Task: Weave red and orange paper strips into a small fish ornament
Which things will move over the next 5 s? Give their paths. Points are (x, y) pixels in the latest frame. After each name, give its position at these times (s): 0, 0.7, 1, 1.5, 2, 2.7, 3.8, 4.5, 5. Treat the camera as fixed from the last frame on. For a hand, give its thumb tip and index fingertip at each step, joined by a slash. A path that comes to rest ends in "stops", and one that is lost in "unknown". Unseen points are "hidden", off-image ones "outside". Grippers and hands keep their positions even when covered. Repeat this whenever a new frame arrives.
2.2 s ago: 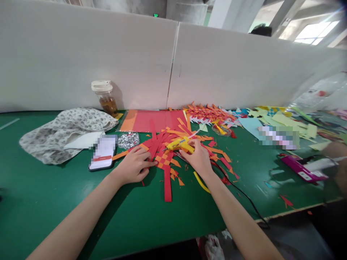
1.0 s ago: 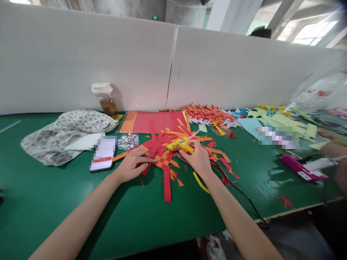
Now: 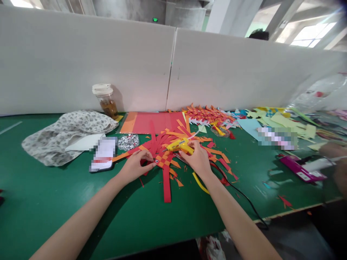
yellow hot glue gun: (181, 147) (180, 146) (181, 146) (185, 142) (185, 148) stops
woven red and orange paper fish: (164, 160) (165, 158) (166, 157) (163, 154) (163, 154) (169, 164) (171, 163) (153, 123) (155, 123)
left hand: (155, 164)/(152, 161) (158, 158)/(152, 159) (157, 159)/(153, 159) (154, 155)/(149, 157) (155, 154)/(145, 156) (163, 164)/(154, 163) (163, 163)/(153, 162) (152, 117)/(149, 121) (164, 175)/(159, 169)
right hand: (181, 151)/(188, 146) (181, 151)/(187, 145) (182, 150)/(188, 146) (185, 147)/(194, 143) (184, 148)/(186, 144) (170, 155)/(171, 157) (193, 140)/(199, 139) (203, 139)/(204, 141) (201, 139)/(201, 141)

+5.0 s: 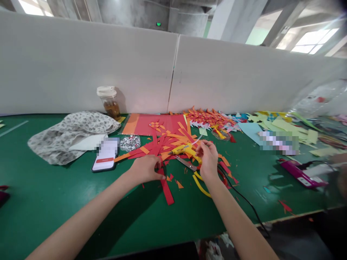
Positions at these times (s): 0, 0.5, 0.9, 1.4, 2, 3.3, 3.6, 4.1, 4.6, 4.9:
red paper strip: (165, 186) (169, 156) (169, 151) (189, 141) (188, 157) (188, 161) (187, 161) (184, 162) (187, 156) (183, 164)
left hand: (165, 177)/(161, 170) (163, 153)/(157, 153) (162, 156)/(157, 152) (169, 164)/(167, 166) (166, 160)/(161, 149) (169, 166)/(167, 166) (169, 166)/(167, 166) (168, 167)/(165, 168) (166, 163)/(167, 159) (163, 155)/(159, 158)
right hand: (202, 142)/(202, 144) (172, 162)/(174, 152) (179, 153)/(183, 154) (185, 148)/(187, 147) (174, 160)/(172, 155) (170, 164)/(170, 159) (171, 165)/(170, 159) (176, 167)/(176, 166) (178, 159)/(179, 157) (175, 171)/(173, 164)

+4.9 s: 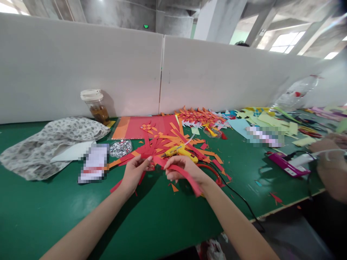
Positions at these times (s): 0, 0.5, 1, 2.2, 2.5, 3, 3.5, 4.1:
red paper strip: (173, 168) (158, 158) (156, 157) (158, 160) (158, 157) (160, 160) (162, 160) (187, 133)
left hand: (154, 159)/(150, 162) (153, 158)/(150, 159) (141, 151)/(147, 155) (149, 156)/(146, 155) (147, 155)/(145, 155) (151, 158)/(147, 154) (155, 161)/(150, 153) (146, 162)/(141, 163)
right hand: (167, 175)/(165, 168) (165, 163)/(164, 166) (165, 165)/(168, 162) (165, 167)/(167, 162) (169, 160)/(171, 155) (167, 164)/(172, 164) (172, 162)/(169, 164) (189, 144)/(187, 144)

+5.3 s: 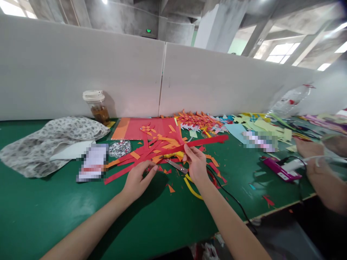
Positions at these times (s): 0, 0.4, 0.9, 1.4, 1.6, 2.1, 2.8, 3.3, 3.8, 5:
red paper strip: (179, 136) (167, 144) (163, 144) (165, 143) (165, 144) (164, 147) (163, 152) (163, 152) (164, 153) (161, 154)
red paper strip: (191, 144) (174, 153) (165, 167) (164, 164) (160, 162) (165, 164) (158, 161) stops
left hand: (156, 168)/(157, 170) (152, 160)/(161, 161) (156, 164)/(167, 169) (163, 171)/(164, 172) (160, 168)/(160, 171) (163, 171)/(160, 170) (154, 162)/(151, 162) (153, 162)/(154, 162) (154, 162)/(152, 160) (155, 164)/(154, 162)
right hand: (185, 146)/(185, 153) (172, 156)/(172, 158) (171, 160)/(163, 155) (172, 160)/(165, 154) (171, 160)/(165, 158) (170, 158)/(171, 161) (166, 160)/(170, 161) (166, 160)/(171, 162) (166, 160)/(172, 162) (166, 161)/(169, 165)

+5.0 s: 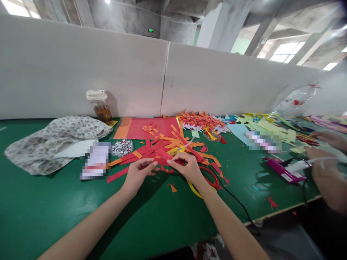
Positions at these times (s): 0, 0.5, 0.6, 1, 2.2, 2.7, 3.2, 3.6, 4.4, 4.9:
red paper strip: (164, 154) (163, 153) (163, 153) (163, 154) (170, 149) (169, 149) (169, 148) (169, 148) (166, 179) (174, 189)
red paper strip: (161, 162) (161, 161) (161, 161) (160, 161) (163, 156) (162, 156) (162, 156) (162, 156) (162, 181) (162, 185)
left hand: (158, 163)/(156, 161) (157, 163)/(155, 161) (157, 163)/(156, 161) (152, 158)/(155, 160) (153, 158)/(152, 158) (151, 157)/(150, 157) (151, 158)/(150, 157) (151, 158)/(150, 156) (155, 168)/(153, 174) (154, 166)/(153, 158)
right hand: (169, 161)/(171, 164) (168, 161)/(172, 165) (168, 161)/(172, 165) (169, 161)/(171, 165) (176, 152)/(178, 158) (176, 153)/(179, 161) (176, 152)/(180, 161) (176, 152)/(179, 161) (169, 170)/(170, 172) (174, 157)/(178, 166)

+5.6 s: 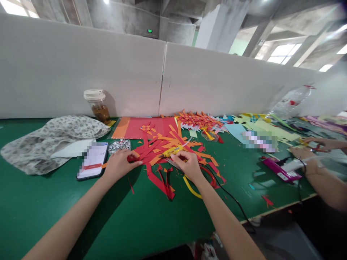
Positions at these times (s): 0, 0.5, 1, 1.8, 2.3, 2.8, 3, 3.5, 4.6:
red paper strip: (135, 155) (135, 172) (168, 154) (163, 152) (170, 156) (170, 159) (170, 158) (171, 154) (164, 160)
left hand: (142, 161)/(137, 160) (143, 154)/(141, 156) (160, 168)/(159, 168) (160, 166)/(158, 159) (169, 165)/(169, 158) (172, 173)/(169, 159) (170, 169)/(168, 160) (170, 168)/(162, 160) (162, 160)/(158, 154)
right hand: (172, 155)/(176, 164) (167, 159)/(169, 163) (175, 149)/(176, 155) (176, 150)/(171, 146) (169, 156)/(171, 146) (168, 156)/(170, 150) (167, 157)/(170, 149) (167, 158)/(174, 143) (168, 160)/(169, 152)

